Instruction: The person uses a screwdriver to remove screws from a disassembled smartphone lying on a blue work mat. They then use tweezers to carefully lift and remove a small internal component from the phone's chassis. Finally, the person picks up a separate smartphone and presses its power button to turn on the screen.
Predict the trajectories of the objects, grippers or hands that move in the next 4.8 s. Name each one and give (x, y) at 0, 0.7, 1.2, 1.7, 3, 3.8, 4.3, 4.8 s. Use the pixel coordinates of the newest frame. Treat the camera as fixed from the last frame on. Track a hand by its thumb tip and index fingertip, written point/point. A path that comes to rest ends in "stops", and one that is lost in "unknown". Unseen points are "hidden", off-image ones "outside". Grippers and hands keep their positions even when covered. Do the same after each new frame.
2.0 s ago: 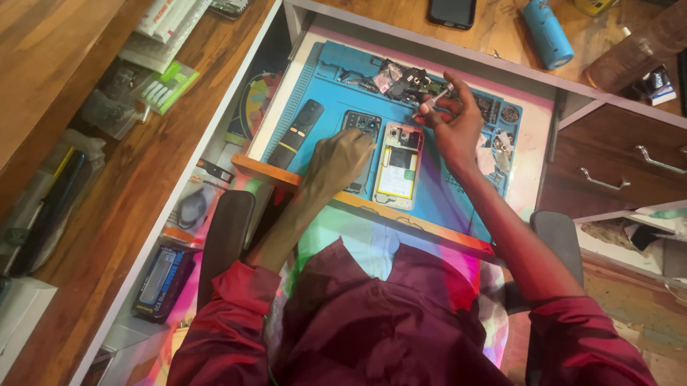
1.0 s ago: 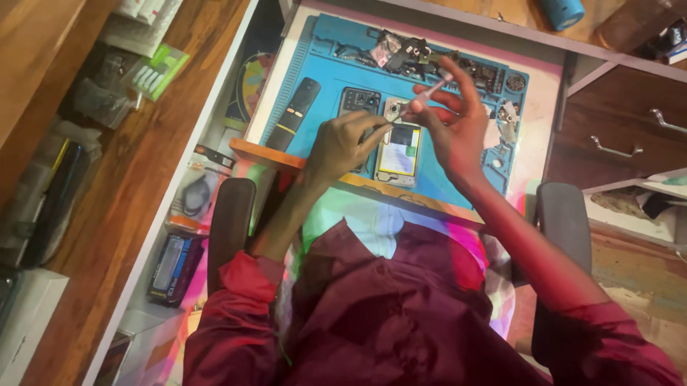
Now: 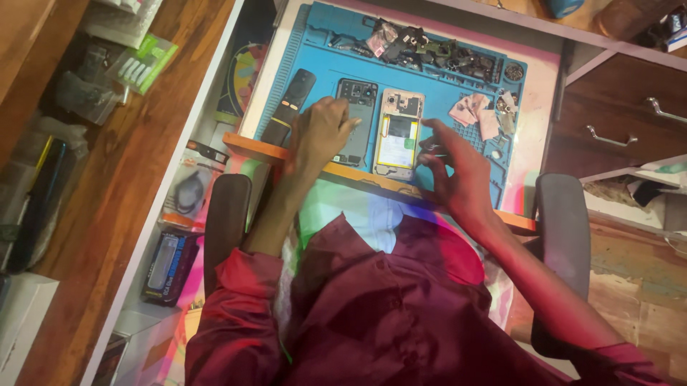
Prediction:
small precision screwdriver: (429, 150) (425, 158) (420, 166) (420, 166) (432, 157) (424, 168) (421, 171) (421, 174)
left hand: (359, 121)/(342, 119) (401, 162)/(394, 152) (401, 180)/(409, 163) (406, 178)/(409, 166) (344, 121)/(339, 116) (358, 129)/(344, 126) (402, 177)/(410, 170) (406, 185)/(414, 175)
right hand: (426, 156)/(428, 122) (422, 167)/(424, 144) (421, 178)/(425, 140) (427, 184)/(426, 144) (430, 167)/(444, 126) (414, 174)/(419, 150) (435, 174)/(427, 148) (425, 186)/(426, 149)

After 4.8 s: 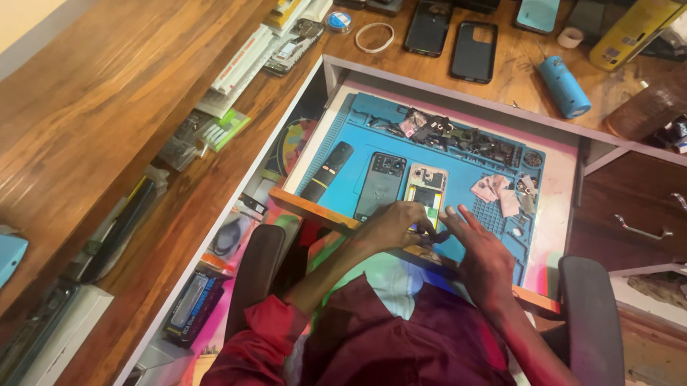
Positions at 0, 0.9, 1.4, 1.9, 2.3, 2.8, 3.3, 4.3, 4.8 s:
small precision screwdriver: (441, 236) (442, 233) (448, 222) (445, 217) (445, 218) (447, 217) (449, 216) (449, 216) (440, 216)
left hand: (427, 246)/(434, 237) (425, 240)/(432, 235) (425, 236)/(426, 229) (417, 236)/(421, 226) (417, 236)/(421, 227) (417, 234)/(422, 229) (420, 237)/(423, 230) (421, 237)/(422, 228) (389, 195)/(385, 187)
right hand: (445, 247)/(445, 214) (449, 245)/(449, 208) (454, 226)/(470, 192) (449, 225)/(460, 187) (444, 224)/(459, 188) (445, 224)/(462, 187) (447, 223)/(464, 188) (447, 223)/(465, 186) (437, 226)/(453, 190)

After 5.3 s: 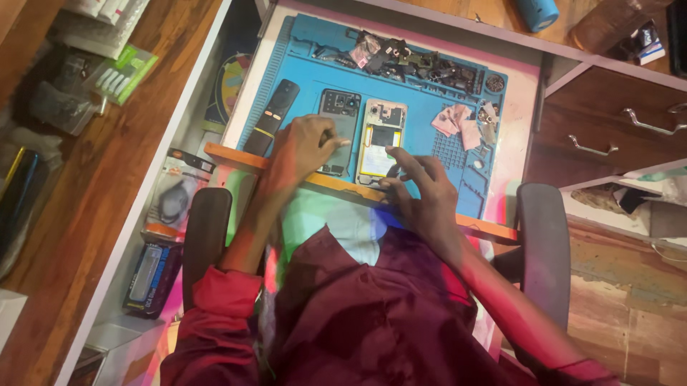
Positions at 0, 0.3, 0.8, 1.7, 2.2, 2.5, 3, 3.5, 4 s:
small precision screwdriver: (393, 172) (392, 170) (392, 176) (391, 177) (395, 186) (399, 178) stops
left hand: (347, 141)/(328, 141) (342, 128)/(334, 126) (375, 178)/(383, 167) (390, 176)/(399, 169) (398, 197)/(389, 185) (387, 180)/(376, 170) (379, 181)/(381, 173) (378, 184)/(388, 179) (378, 183)/(386, 178)
right hand: (389, 180)/(392, 150) (391, 175)/(389, 155) (393, 187)/(395, 152) (406, 178)/(395, 152) (397, 184)/(398, 154) (397, 194)/(399, 153) (401, 191)/(400, 157) stops

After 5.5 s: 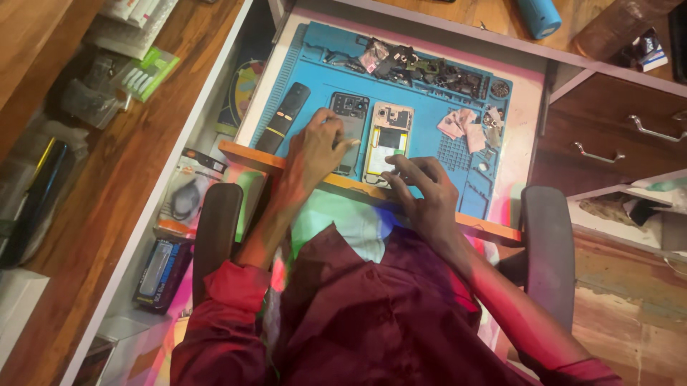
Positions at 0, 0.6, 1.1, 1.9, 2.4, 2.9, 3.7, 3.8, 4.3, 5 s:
small precision screwdriver: (394, 173) (393, 172) (389, 173) (392, 172) (396, 176) (389, 168) (407, 159) (408, 158) (403, 159) (397, 162)
left hand: (355, 142)/(339, 141) (374, 172)/(386, 167) (375, 177)/(388, 170) (376, 181)/(389, 174) (386, 188)/(394, 159) (383, 179)/(381, 164) (382, 176)/(383, 170) stops
right hand: (389, 178)/(392, 158) (407, 183)/(395, 155) (397, 179)/(395, 159) (398, 190)/(396, 156) (408, 184)/(400, 155) (390, 187)/(391, 153) (407, 166)/(424, 130) (408, 167)/(425, 129) (404, 169)/(418, 128) (409, 169)/(406, 133)

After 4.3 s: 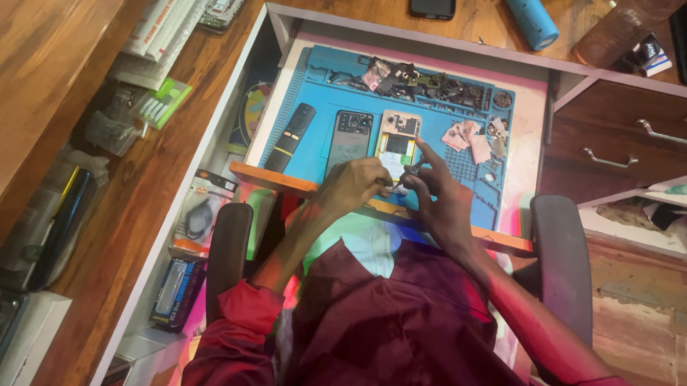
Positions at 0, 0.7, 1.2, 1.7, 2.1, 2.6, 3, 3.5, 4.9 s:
right hand: (410, 181)/(423, 142) (415, 181)/(411, 146) (407, 187)/(406, 152) (411, 185)/(411, 151) (406, 181)/(411, 147) (408, 178)/(418, 143) (410, 177)/(420, 140) (417, 173)/(433, 138) (414, 178)/(427, 142)

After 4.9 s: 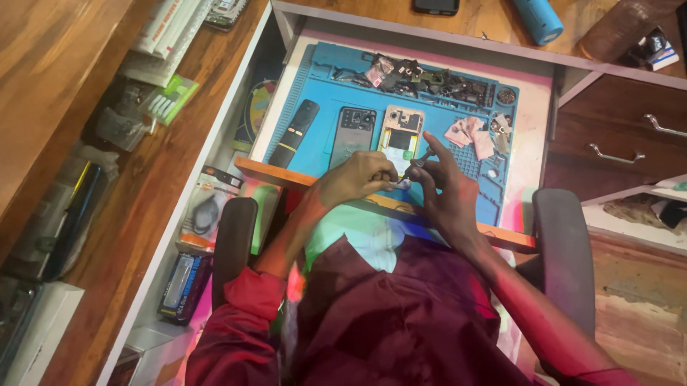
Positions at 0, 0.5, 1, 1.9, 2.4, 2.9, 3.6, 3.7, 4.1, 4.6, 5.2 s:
small precision screwdriver: (416, 165) (415, 166) (415, 167) (401, 173) (408, 167) (403, 171) (403, 171) (403, 171) (402, 173) (410, 166) (412, 164)
right hand: (417, 171)/(429, 135) (417, 172)/(430, 135) (416, 173)/(430, 135) (409, 182)/(404, 144) (410, 177)/(413, 139) (408, 178)/(405, 145) (408, 180)/(408, 145) (407, 179)/(406, 144) (406, 187)/(405, 149) (411, 175)/(424, 133) (411, 172)/(428, 130)

